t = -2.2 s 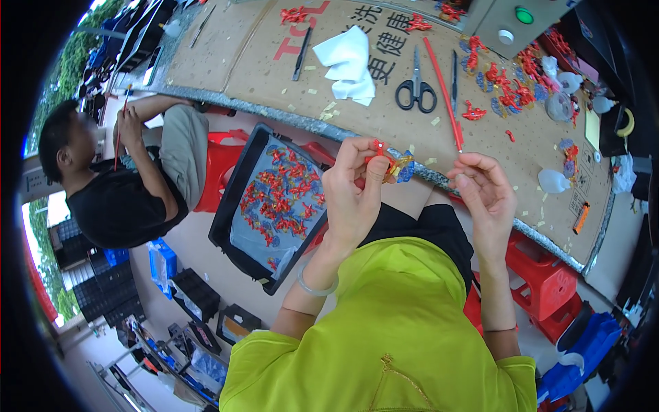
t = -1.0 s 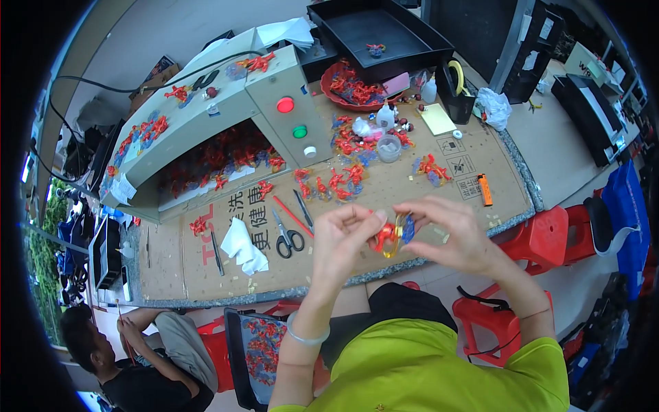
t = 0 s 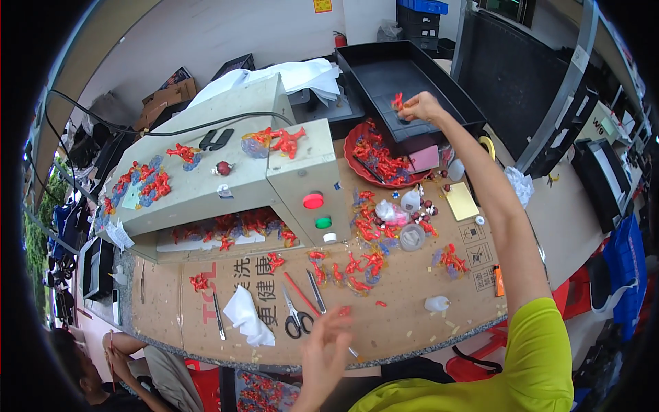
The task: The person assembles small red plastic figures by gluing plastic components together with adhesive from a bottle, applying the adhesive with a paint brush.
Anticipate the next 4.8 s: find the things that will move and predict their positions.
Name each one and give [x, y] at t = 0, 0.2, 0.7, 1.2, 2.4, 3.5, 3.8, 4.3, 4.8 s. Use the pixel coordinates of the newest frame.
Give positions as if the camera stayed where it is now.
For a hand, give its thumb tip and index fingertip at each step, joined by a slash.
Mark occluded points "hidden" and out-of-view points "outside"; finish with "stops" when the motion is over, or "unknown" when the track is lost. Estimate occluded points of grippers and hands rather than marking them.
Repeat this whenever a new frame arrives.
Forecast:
red plastic figure with blue and amber base: [399, 106] [397, 123] hidden hidden hidden hidden hidden hidden hidden
red plastic figure with blue and amber base: hidden hidden hidden hidden hidden [363, 399] [373, 402] stops
left hand: [347, 332]/[338, 308] [324, 356]/[319, 341] [323, 370]/[318, 350] [336, 411]/[336, 403] [294, 209]/[285, 195] [368, 398]/[356, 380] [380, 405]/[364, 389] [378, 406]/[379, 397] [378, 406]/[383, 399]
right hand: [401, 118]/[405, 111] [396, 136]/[398, 128] [477, 176]/[471, 159] [328, 376]/[324, 369] [322, 329]/[324, 321] [391, 385]/[382, 380] [381, 396]/[377, 391] [380, 394]/[379, 396] [381, 392]/[386, 398]

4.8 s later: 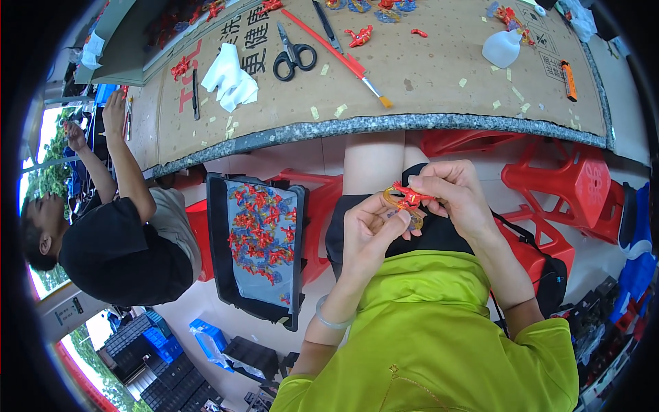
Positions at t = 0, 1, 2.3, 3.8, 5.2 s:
red plastic figure with blue and amber base: hidden hidden hidden [359, 101] [372, 74]
left hand: [406, 213]/[414, 201] outside outside [364, 110]/[357, 92] [367, 80]/[364, 67]
right hand: [414, 180]/[420, 196] [449, 97]/[445, 93] unknown

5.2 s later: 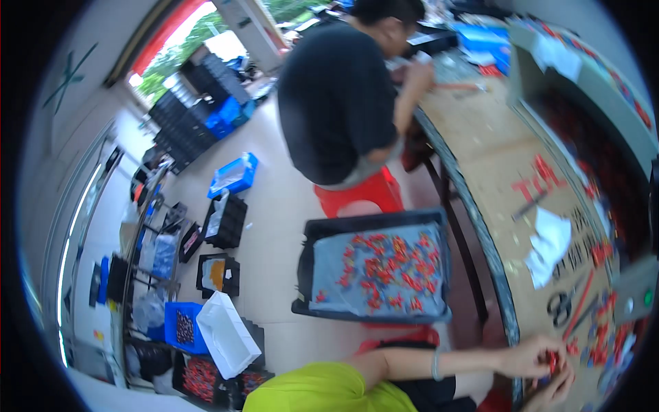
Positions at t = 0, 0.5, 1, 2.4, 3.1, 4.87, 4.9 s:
red plastic figure with blue and amber base: [551, 362] [551, 342] [553, 343] [547, 352] [547, 342] [548, 349] [548, 349]
white plastic glue bottle with yellow nozzle: hidden hidden hidden [552, 410] [552, 389] stops
left hand: [550, 369]/[558, 365] [556, 351]/[562, 342] [557, 348]/[562, 338] [545, 356]/[553, 346] [546, 348]/[557, 335] stops

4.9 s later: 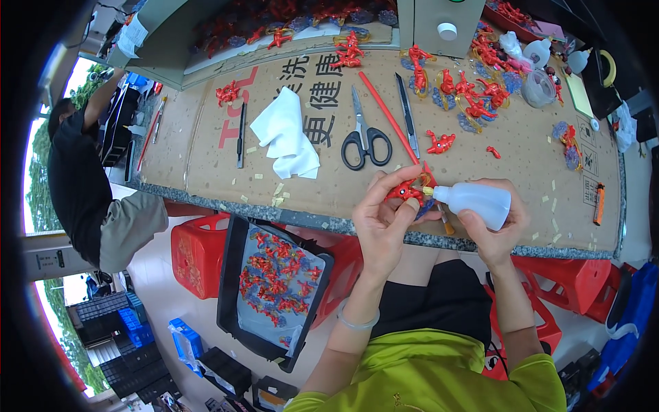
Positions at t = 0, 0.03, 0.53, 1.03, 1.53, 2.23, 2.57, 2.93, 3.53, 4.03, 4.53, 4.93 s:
red plastic figure with blue and amber base: [412, 195] [412, 195] [407, 196] [406, 195] [423, 193] [434, 202] [431, 209] [431, 211] [429, 210] [429, 203] [438, 195] [434, 194]
white plastic glue bottle with yellow nozzle: [477, 203] [476, 204] [471, 217] [479, 216] [559, 190] stops
left hand: [414, 197]/[412, 165] [414, 198]/[412, 166] [409, 201]/[408, 167] [408, 202]/[410, 169] [423, 204]/[414, 171] [426, 205]/[426, 177] [427, 211]/[424, 183] [429, 216]/[429, 195] [426, 211]/[430, 191] [427, 205]/[430, 185] [434, 198]/[437, 178] [432, 196]/[436, 176]
right hand: [462, 212]/[474, 184] [461, 212]/[474, 184] [448, 226]/[472, 195] [458, 228]/[478, 197] [547, 186]/[554, 169] [457, 212]/[462, 192] [456, 214]/[455, 201] [451, 215]/[448, 203] [450, 212]/[446, 200] [449, 205]/[445, 193] [458, 197]/[452, 189] [457, 194]/[451, 183]

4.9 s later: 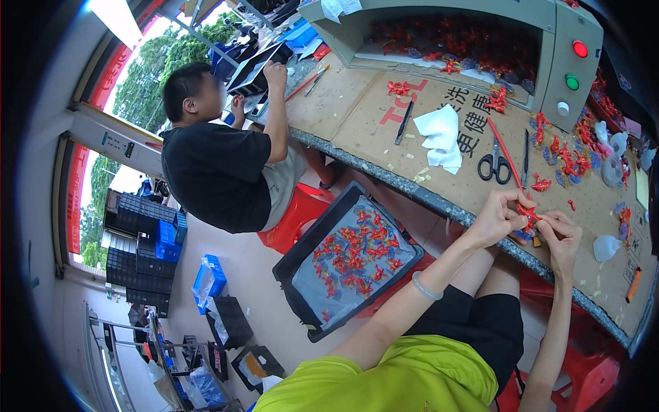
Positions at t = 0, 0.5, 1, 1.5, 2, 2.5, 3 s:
red plastic figure with blue and amber base: [526, 219] [528, 223] [531, 224] [529, 234] [524, 223] stops
left hand: [525, 220]/[532, 206] [527, 223]/[533, 211] [529, 227]/[534, 211] [526, 236]/[530, 223] [522, 227]/[528, 210] stops
right hand: [541, 225]/[539, 216] [543, 228]/[541, 219] [545, 230]/[543, 220] [542, 243]/[541, 235] [535, 230]/[535, 220] [533, 237]/[533, 226] [536, 228]/[538, 220]

